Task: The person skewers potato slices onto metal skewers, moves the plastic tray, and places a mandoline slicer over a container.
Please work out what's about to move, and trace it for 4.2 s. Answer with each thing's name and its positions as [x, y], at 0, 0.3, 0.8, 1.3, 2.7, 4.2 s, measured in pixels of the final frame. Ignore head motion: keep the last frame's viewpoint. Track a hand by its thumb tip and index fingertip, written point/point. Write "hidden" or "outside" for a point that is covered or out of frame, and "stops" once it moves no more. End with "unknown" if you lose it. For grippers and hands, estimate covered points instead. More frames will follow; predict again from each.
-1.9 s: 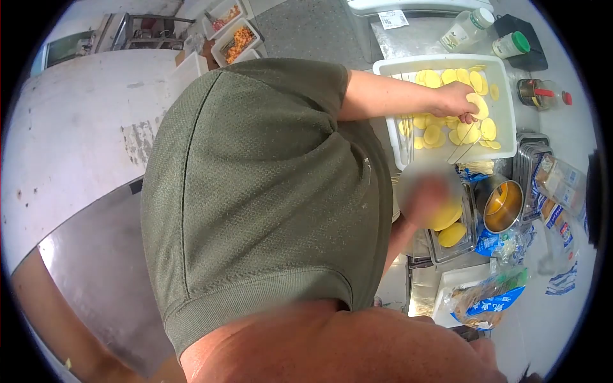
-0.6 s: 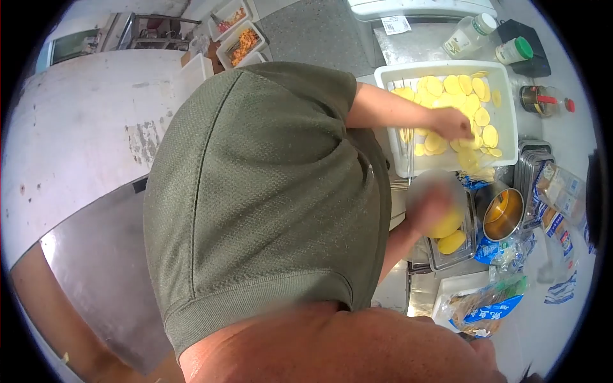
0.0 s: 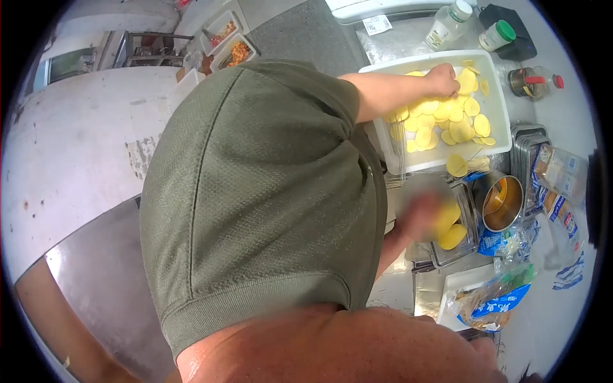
pair of metal skewers: [443, 180] [442, 165] [437, 163] [437, 164] [438, 165] [444, 164]
potato slice: [457, 165] [451, 145] [446, 143] [445, 147] [449, 147] [456, 145]
potato slice: [464, 82] [466, 106] [464, 110] [464, 109] [466, 118] [470, 126]
left hand: [457, 88]/[453, 84] [459, 105]/[459, 100] [463, 115]/[461, 110] [464, 115]/[461, 113] [467, 124]/[470, 119] [469, 131]/[471, 120]
right hand: [430, 195]/[431, 193] [430, 184]/[433, 182] [425, 182]/[428, 180] [420, 185]/[425, 183] [426, 183]/[428, 181] [433, 181]/[434, 180]

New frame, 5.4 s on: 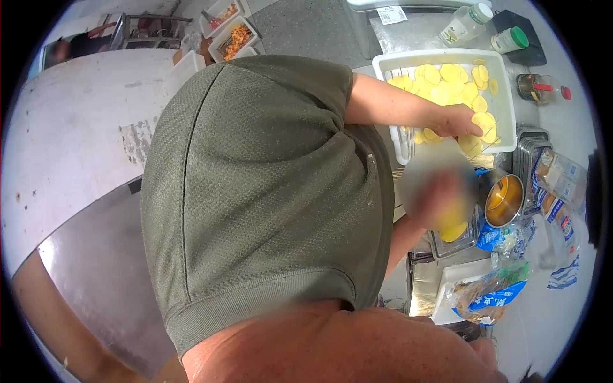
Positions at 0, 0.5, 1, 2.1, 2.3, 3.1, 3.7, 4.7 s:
potato slice: [470, 144] [469, 143] [467, 144] [467, 127] stops
potato slice: [484, 125] [482, 124] [479, 126] [476, 113] [477, 112] [482, 116] [480, 120] [478, 123]
left hand: [481, 134]/[475, 137] [480, 134]/[474, 136] [478, 137]/[470, 139] [482, 104]/[480, 106] [484, 104]/[481, 104] [487, 111]/[479, 106] [482, 115]/[472, 105] [482, 118]/[479, 116]
right hand: [450, 171]/[450, 170] [451, 170]/[451, 169] [452, 170]/[451, 169] [441, 173]/[451, 169] [437, 173]/[446, 169] [438, 174]/[445, 170] [440, 170]/[443, 163] [435, 172]/[444, 168]

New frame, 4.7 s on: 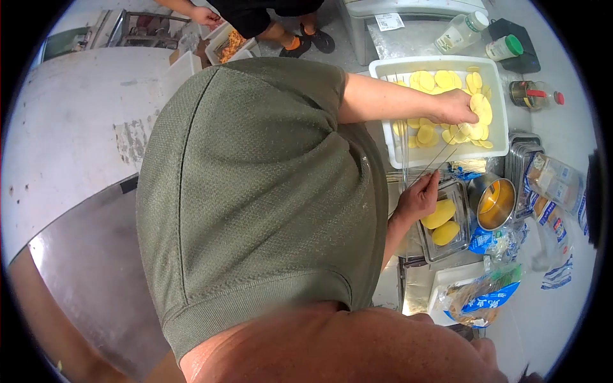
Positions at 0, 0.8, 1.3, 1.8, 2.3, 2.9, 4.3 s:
potato slice: [461, 133] [471, 138] [470, 138] [470, 144] [466, 147] [462, 142] [461, 139]
potato slice: [481, 109] [483, 117] [480, 119] [482, 125] [478, 130] [477, 121] [473, 111]
left hand: [476, 122]/[473, 120] [478, 131]/[477, 126] [475, 130]/[477, 127] [477, 136]/[479, 134] [473, 139]/[473, 139] [484, 122]/[477, 120] [481, 113]/[474, 119]

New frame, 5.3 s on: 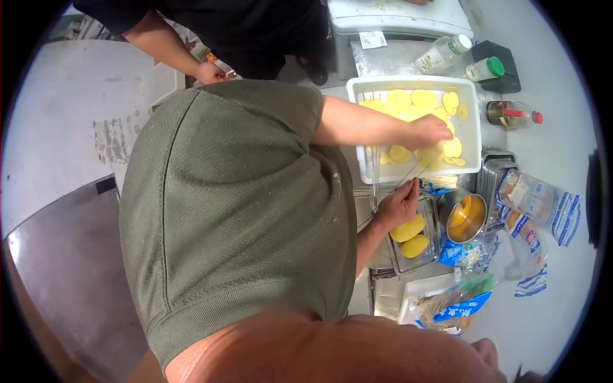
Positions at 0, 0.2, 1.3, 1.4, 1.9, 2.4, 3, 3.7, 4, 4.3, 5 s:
pair of metal skewers: [418, 169] [417, 172] [376, 143] [377, 146] [379, 167] hidden hidden hidden hidden hidden hidden
pair of metal skewers: hidden hidden hidden hidden hidden hidden hidden hidden [388, 195] [380, 224] [402, 194]
potato slice: [430, 158] [428, 164] [373, 129] [374, 131] hidden hidden hidden hidden hidden hidden hidden
potato slice: hidden hidden hidden hidden hidden [420, 109] [421, 112] [420, 115] [419, 119] [415, 127] [427, 164]
left hand: [450, 139]/[443, 139] [445, 145]/[440, 149] [405, 80]/[399, 81] [403, 85]/[398, 85] [399, 111]/[400, 107] [407, 124]/[413, 113] [419, 112]/[420, 104] [418, 114]/[416, 112] [417, 121]/[414, 117] [417, 129]/[414, 123] [427, 168]/[425, 164]
right hand: [412, 181]/[418, 179] [412, 184]/[414, 179] [376, 165]/[382, 160] [376, 166]/[381, 159] [385, 208]/[381, 208] [389, 183]/[388, 196] [395, 196]/[392, 200] [398, 200]/[392, 199] [395, 200]/[390, 201] [374, 232]/[369, 236] [390, 205]/[388, 209]

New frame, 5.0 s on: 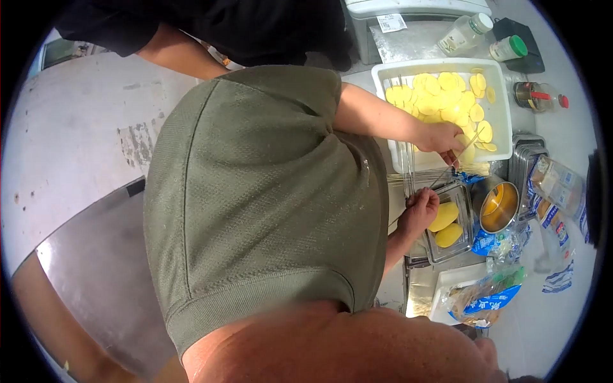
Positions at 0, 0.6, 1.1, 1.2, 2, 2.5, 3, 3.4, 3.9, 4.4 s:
pair of metal skewers: [441, 177] [445, 174] [445, 172] [446, 173] [444, 172] [444, 171] [446, 169] [446, 168] [451, 198] [444, 211]
potato slice: [464, 146] [470, 139] [467, 141] [467, 140] [470, 112] [471, 111] [470, 117] [470, 121] [468, 182] [462, 195]
left hand: [464, 150]/[462, 147] [469, 147]/[468, 144] [467, 148]/[465, 146] [467, 146]/[465, 144] [472, 116]/[464, 109] [473, 117]/[465, 103] [470, 122]/[466, 115] [471, 127]/[472, 120] [460, 105]/[461, 100] [467, 107]/[466, 99]
right hand: [428, 189]/[426, 193] [432, 189]/[429, 193] [435, 185]/[434, 188] [436, 186]/[436, 187] [429, 189]/[431, 187] [429, 188]/[431, 187] [432, 184]/[431, 182] [432, 182]/[432, 182] [440, 208]/[440, 208] [432, 218]/[432, 216]

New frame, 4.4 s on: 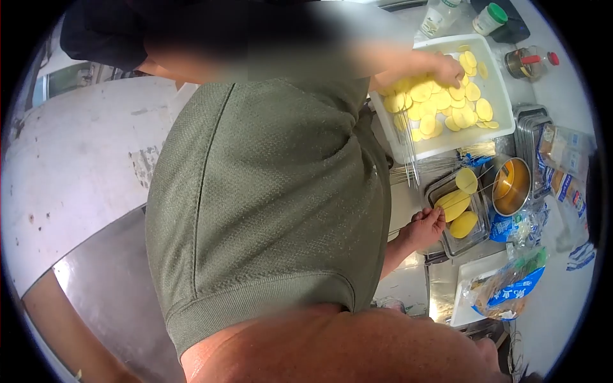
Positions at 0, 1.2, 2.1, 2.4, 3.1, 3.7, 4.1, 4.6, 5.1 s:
pair of metal skewers: [450, 199] [448, 193] [448, 192] [449, 191] [455, 175] [449, 156] stops
potato slice: [466, 180] [466, 174] [463, 174] [464, 170] [470, 156] [458, 132] [456, 133] [456, 131] [454, 128]
potato slice: hidden hidden hidden [455, 120] [481, 102] [475, 90] [475, 91] [476, 91] [471, 94]
left hand: [459, 87]/[457, 79] [472, 75]/[472, 71] [451, 90]/[453, 75] [448, 122]/[458, 123] [481, 100]/[480, 101] [474, 97]/[474, 94] [474, 99]/[473, 97] [475, 98]/[475, 98] [470, 103]/[470, 103]
right hand: [438, 209]/[439, 207] [438, 204]/[437, 202] [435, 203]/[435, 200] [437, 201]/[437, 199] [443, 190]/[442, 188] [440, 174]/[440, 172] [438, 174]/[439, 172] [438, 173]/[438, 172] [438, 169]/[438, 169]

